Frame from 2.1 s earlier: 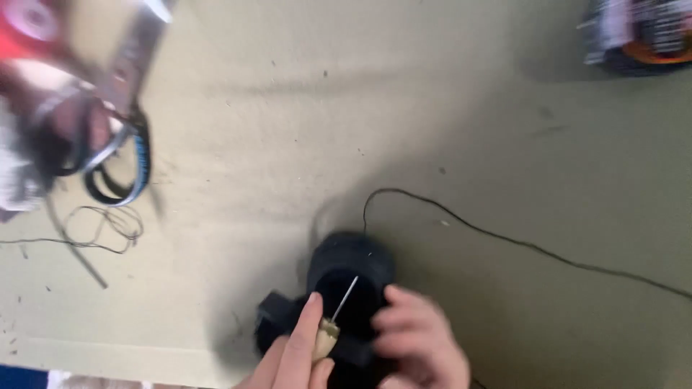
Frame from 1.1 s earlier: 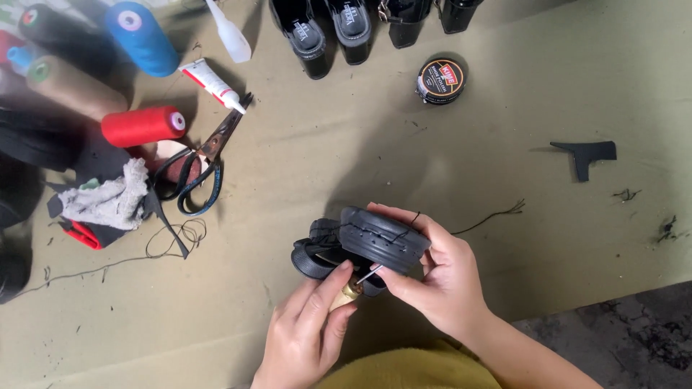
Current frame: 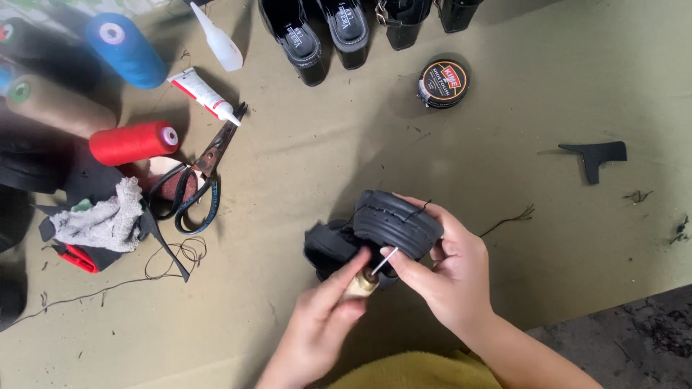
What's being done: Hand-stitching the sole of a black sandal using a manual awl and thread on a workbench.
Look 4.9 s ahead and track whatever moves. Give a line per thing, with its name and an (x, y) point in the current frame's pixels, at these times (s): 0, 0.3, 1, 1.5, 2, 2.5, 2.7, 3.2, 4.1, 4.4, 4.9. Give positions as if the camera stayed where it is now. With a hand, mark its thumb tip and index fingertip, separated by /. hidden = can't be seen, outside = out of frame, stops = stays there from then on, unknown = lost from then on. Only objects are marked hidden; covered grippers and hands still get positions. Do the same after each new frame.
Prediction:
black strapped sandal: (376, 238) (373, 249) (382, 243) (385, 235) (354, 265) (346, 254) (342, 256) (347, 264) (339, 268) stops
wooden-handled awl: (367, 280) (362, 295) (371, 289) (378, 278) (362, 275) (359, 260) (355, 270) (361, 268) stops
left hand: (359, 301)/(366, 257) (344, 311)/(368, 273) (351, 307)/(379, 271) (375, 304)/(371, 260) (336, 303)/(345, 266) (343, 279)/(351, 248) (351, 279)/(351, 275) (365, 280)/(340, 257) (366, 270)/(344, 260) (355, 268)/(344, 259) (358, 264)/(344, 259)
right hand: (385, 253)/(397, 206) (379, 263)/(389, 212) (388, 255)/(400, 208) (397, 245)/(409, 207) (391, 264)/(394, 238) (375, 331)/(359, 284) (363, 329)/(359, 279) (369, 322)/(364, 285) (369, 294)/(368, 296) stops

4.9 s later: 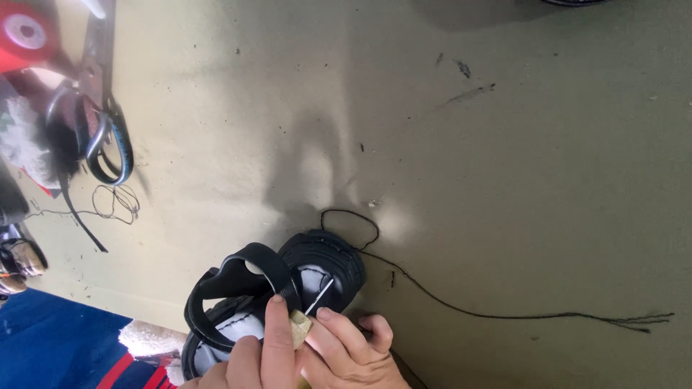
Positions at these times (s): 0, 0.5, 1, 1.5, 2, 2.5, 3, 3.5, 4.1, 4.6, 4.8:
black strapped sandal: (275, 294) (278, 275) (275, 279) (281, 277) (280, 275) (279, 269) (277, 277) (275, 282) (277, 278) stops
wooden-handled awl: (301, 321) (282, 315) (280, 309) (292, 305) (291, 303) (273, 305) (282, 311) (275, 311) (283, 310) stops
left hand: (281, 329)/(275, 298) (267, 336)/(280, 277) (258, 331)/(277, 303) (285, 327)/(285, 292) (284, 326)/(284, 290) (249, 307)/(296, 296) (274, 343)/(266, 294) (248, 315)/(293, 295) (263, 335)/(286, 290) (273, 338)/(274, 291) (276, 335)/(274, 290)
right hand: (303, 354)/(305, 353) (284, 376)/(288, 329) (283, 372)/(285, 322) (289, 375)/(295, 327) (281, 381)/(294, 325) (286, 369)/(283, 311) (284, 371)/(288, 320) (280, 373)/(280, 316) (281, 372)/(283, 318) stops

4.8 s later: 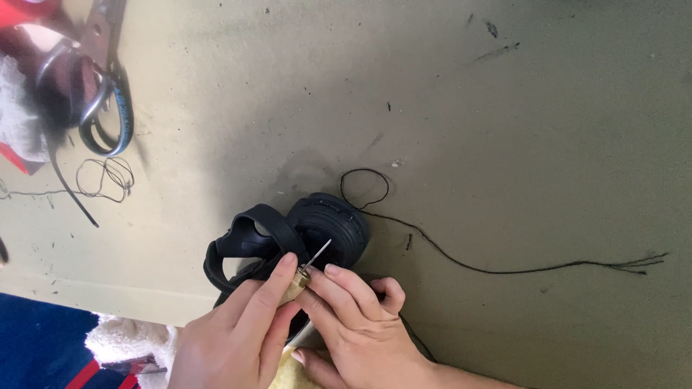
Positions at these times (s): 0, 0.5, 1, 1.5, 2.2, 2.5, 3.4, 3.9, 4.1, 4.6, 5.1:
black strapped sandal: (290, 246) (288, 239) (285, 234) (290, 232) (270, 317) (259, 340) outside outside outside outside outside
wooden-handled awl: (299, 278) (302, 273) (313, 266) (318, 253) (291, 279) (269, 310) outside outside outside outside outside
black stitching thread: (474, 269) (474, 269) (474, 269) (474, 269) (474, 269) (474, 269) (372, 333) (398, 272) (381, 370) outside hidden
left hand: (292, 303)/(291, 257) (292, 297)/(299, 247) (301, 303)/(302, 241) (311, 288)/(311, 233) (281, 296)/(296, 263) (265, 335)/(281, 286) outside/(122, 386) outside outside outside outside
right hand: (296, 346)/(299, 291) (294, 343)/(300, 286) (303, 323)/(311, 299) (305, 336)/(307, 293) (330, 321)/(319, 311) (354, 310)/(366, 287) outside outside unknown

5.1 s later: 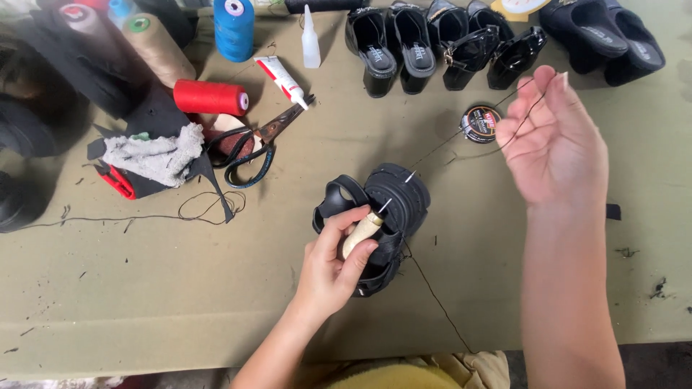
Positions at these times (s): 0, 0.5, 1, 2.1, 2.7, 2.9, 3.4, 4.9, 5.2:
black strapped sandal: (376, 225) (386, 224) (386, 223) (384, 227) (417, 191) (428, 192) (447, 186) (434, 178) (432, 177)
wooden-handled awl: (372, 223) (386, 220) (385, 219) (384, 221) (406, 190) (424, 192) (438, 186) (431, 183) (427, 188)
black stitching thread: (503, 103) (505, 112) (460, 157) (431, 178) (446, 131) (464, 134) (494, 135) (475, 290) (475, 290)
left hand: (370, 243)/(366, 214) (382, 241)/(379, 212) (383, 241)/(378, 210) (380, 244)/(376, 213) (402, 208)/(398, 179) (419, 211)/(409, 183) (427, 199)/(421, 191) (422, 202)/(411, 195) (412, 202)/(413, 196)
right hand: (557, 76)/(543, 76) (576, 70)/(559, 69) (475, 130)/(480, 115) (437, 187)/(432, 181) (470, 144)/(450, 136) (456, 158)/(469, 141) (481, 158)/(495, 141) (456, 149)/(473, 129) (454, 146)/(469, 127)

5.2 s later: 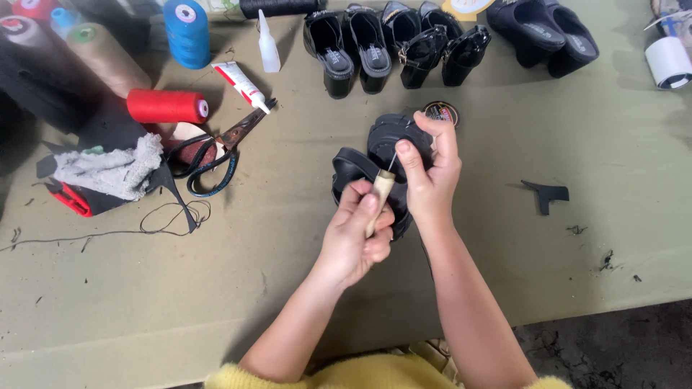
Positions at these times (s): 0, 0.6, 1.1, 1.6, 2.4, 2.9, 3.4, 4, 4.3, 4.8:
black strapped sandal: (387, 171) (385, 170) (384, 172) (380, 172) (386, 173) (373, 172) (379, 171) (382, 174) (375, 176) (376, 173)
wooden-handled awl: (384, 182) (381, 182) (380, 186) (376, 185) (383, 187) (363, 183) (374, 184) (379, 189) (365, 188) (365, 187)
left hand: (371, 196)/(372, 191) (375, 202)/(368, 194) (381, 209)/(366, 200) (383, 208)/(363, 197) (377, 207)/(368, 199) (358, 203)/(352, 195) (355, 196)/(366, 198) (359, 202)/(367, 202) (364, 207)/(355, 197) (365, 208)/(354, 197)
right hand: (404, 140)/(417, 122) (400, 142)/(414, 120) (402, 143)/(417, 122) (396, 143)/(412, 123) (403, 144)/(418, 124) (384, 151)/(398, 112) (399, 147)/(442, 102) (401, 151)/(464, 111) (389, 150)/(452, 107) (389, 148)/(451, 105)

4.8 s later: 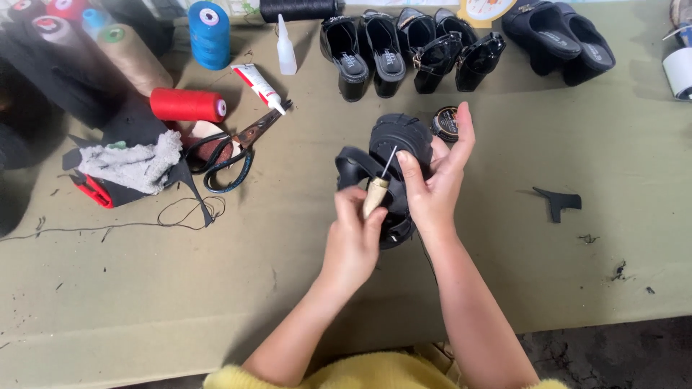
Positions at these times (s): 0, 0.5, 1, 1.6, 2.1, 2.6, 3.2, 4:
black strapped sandal: (389, 175) (388, 174) (386, 175) (392, 175) (390, 173) (388, 177) (403, 172) (432, 181)
wooden-handled awl: (378, 188) (380, 191) (379, 192) (382, 205) (372, 211) (365, 226) (377, 215) (363, 227)
black stitching thread: (431, 270) (431, 270) (431, 270) (411, 192) (399, 148) (394, 154) (412, 152) (465, 255)
left hand: (378, 209)/(367, 198) (366, 206)/(365, 202) (361, 207)/(369, 201) (366, 216)/(369, 210) (362, 229)/(361, 221) (356, 243)/(353, 243) (371, 231)/(367, 231) (374, 244)/(360, 235)
right hand: (403, 151)/(466, 110) (405, 155)/(467, 114) (402, 154)/(466, 113) (413, 149)/(469, 111) (409, 150)/(457, 111) (407, 150)/(451, 109) (420, 159)/(422, 102) (464, 157)/(472, 120)

